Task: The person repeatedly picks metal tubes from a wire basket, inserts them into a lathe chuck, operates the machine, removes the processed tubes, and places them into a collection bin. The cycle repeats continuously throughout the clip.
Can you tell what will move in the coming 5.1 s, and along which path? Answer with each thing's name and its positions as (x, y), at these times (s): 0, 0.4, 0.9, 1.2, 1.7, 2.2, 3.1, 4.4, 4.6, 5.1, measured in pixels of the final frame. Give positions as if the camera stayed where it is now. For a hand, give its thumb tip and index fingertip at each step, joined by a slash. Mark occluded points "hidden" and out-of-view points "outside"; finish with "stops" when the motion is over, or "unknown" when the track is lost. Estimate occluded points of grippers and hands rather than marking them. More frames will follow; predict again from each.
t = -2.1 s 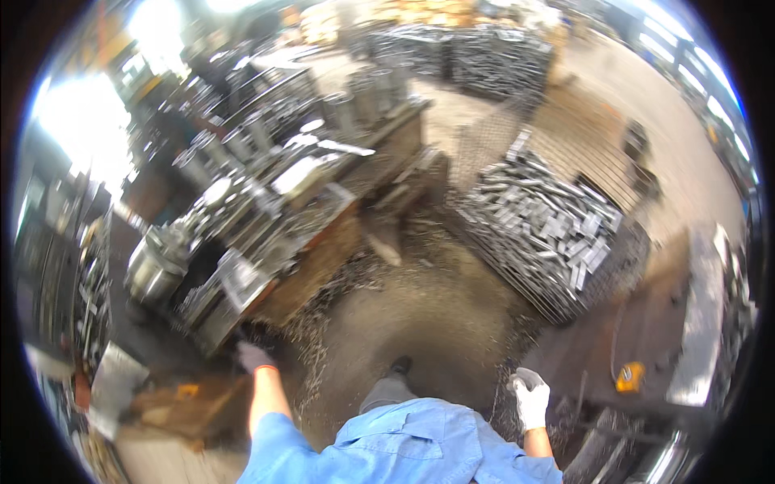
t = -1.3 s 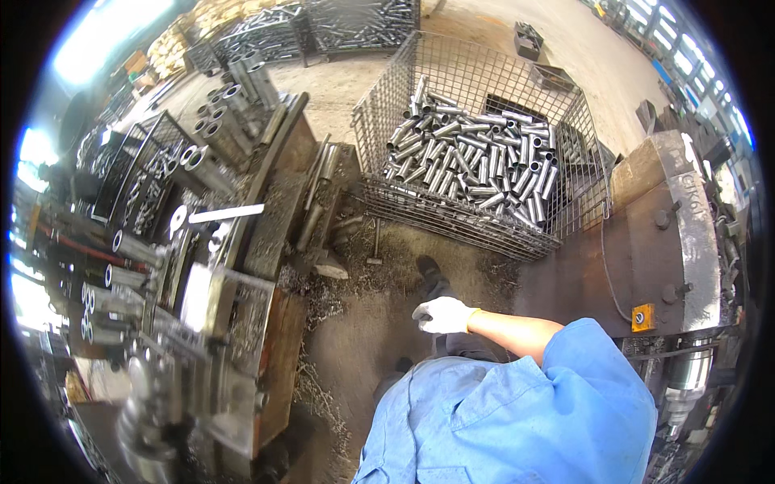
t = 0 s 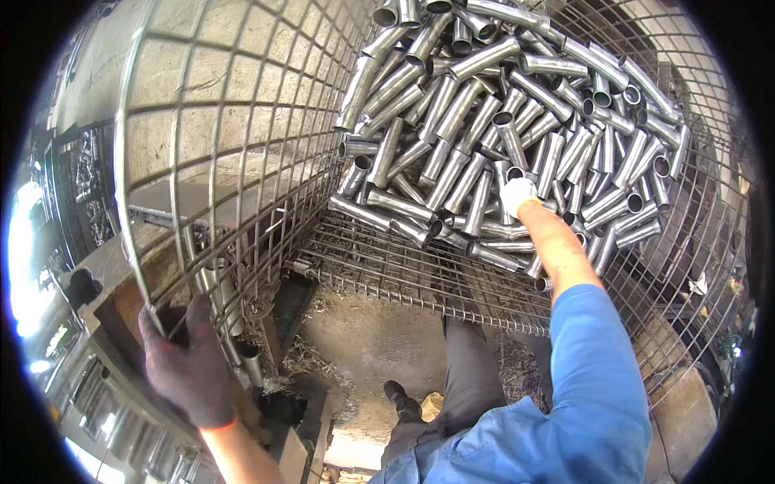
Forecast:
steel tube: (513, 178) (455, 291) (366, 388) (372, 413) (356, 441) outside outside stops
steel tube: hidden hidden hidden (539, 197) outside outside stops
steel tube: hidden hidden hidden hidden hidden outside (226, 480) (224, 466) stops
left hand: (198, 303)/(167, 300) (391, 364)/(316, 341) (380, 404)/(360, 402) (385, 425)/(370, 427) (373, 438)/(367, 438) outside outside stops
right hand: (507, 195)/(511, 193) (488, 303)/(491, 284) (508, 166)/(517, 167) (545, 206)/(554, 192) (367, 477)/(353, 454) outside (230, 482)/(231, 475) (227, 468)/(220, 458) stops

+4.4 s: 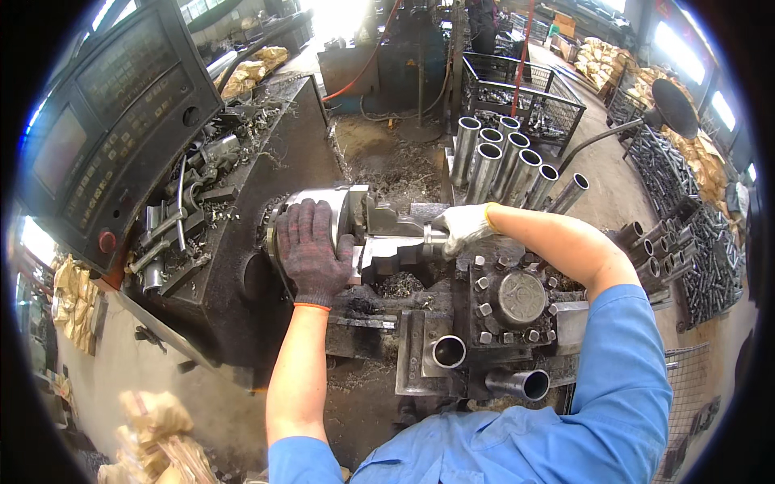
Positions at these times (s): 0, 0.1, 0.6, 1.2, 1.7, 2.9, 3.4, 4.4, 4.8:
steel tube: (418, 237) (416, 235) (417, 240) (543, 184) (411, 380) (392, 401) (360, 382) (469, 227) (443, 240)
metal half sleeve: hidden hidden hidden (556, 201) (419, 390) (422, 380) (403, 374) (475, 225) (448, 238)
metal half sleeve: hidden hidden hidden hidden (412, 396) (379, 419) (350, 391) (475, 238) (446, 252)
left hand: (344, 238)/(322, 205) (345, 238)/(322, 206) (344, 239)/(322, 206) (356, 248)/(327, 208) (406, 363)/(403, 352) (368, 387)/(381, 371) (318, 354)/(359, 354) (417, 297)/(409, 275) (321, 383)/(319, 376)
right hand: (445, 256)/(439, 240) (439, 256)/(427, 237) (444, 260)/(446, 250) (544, 248)/(561, 187) (424, 414)/(437, 401) (491, 400)/(498, 382) (408, 388)/(414, 369) (504, 235)/(491, 209) (470, 261)/(454, 231)

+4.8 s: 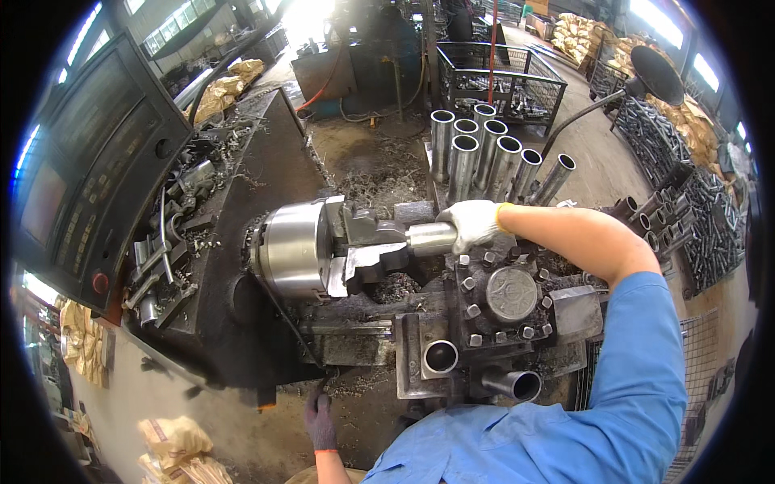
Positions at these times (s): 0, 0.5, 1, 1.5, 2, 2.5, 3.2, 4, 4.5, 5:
steel tube: (511, 384) (511, 384) (511, 384) (511, 384) (511, 384) (490, 390) outside hidden hidden hidden
steel tube: (430, 238) (429, 241) (409, 239) (416, 237) (416, 237) (416, 237) hidden hidden hidden hidden
left hand: (326, 394)/(324, 387) (256, 411)/(273, 415) (253, 405)/(266, 409) (171, 320)/(141, 304) (251, 356)/(226, 338) (399, 478)/(387, 468) outside outside unknown
right hand: (459, 257)/(441, 228) (449, 259)/(453, 243) (426, 249)/(419, 200) (584, 338)/(589, 314) (564, 382)/(569, 362) (478, 392)/(485, 377) outside unknown

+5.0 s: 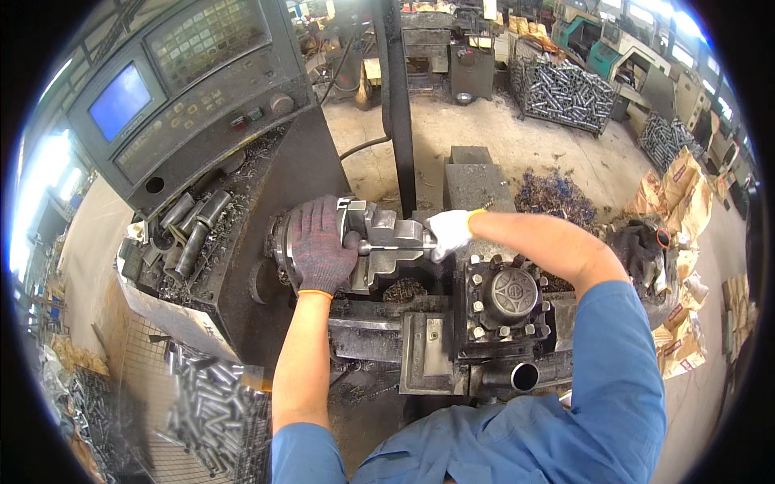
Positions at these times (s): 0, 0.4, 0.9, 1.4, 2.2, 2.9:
steel tube: (511, 376) (511, 376) (511, 376) (511, 376) (510, 375) (365, 361)
steel tube: (420, 241) (439, 242) (486, 247) (426, 376) hidden hidden
metal half sleeve: hidden (441, 239) (495, 244) (432, 371) (442, 358) (392, 343)
metal half sleeve: hidden hidden hidden (423, 378) (427, 408) (362, 362)
left hand: (353, 233)/(331, 194) (352, 237)/(329, 201) (384, 264)/(356, 212) (429, 363)/(426, 347) (416, 378)/(441, 384) (360, 340)/(360, 323)
right hand: (437, 258)/(441, 244) (467, 263)/(467, 238) (488, 301)/(488, 248) (426, 404)/(436, 401) (498, 387)/(512, 360) (396, 363)/(410, 338)

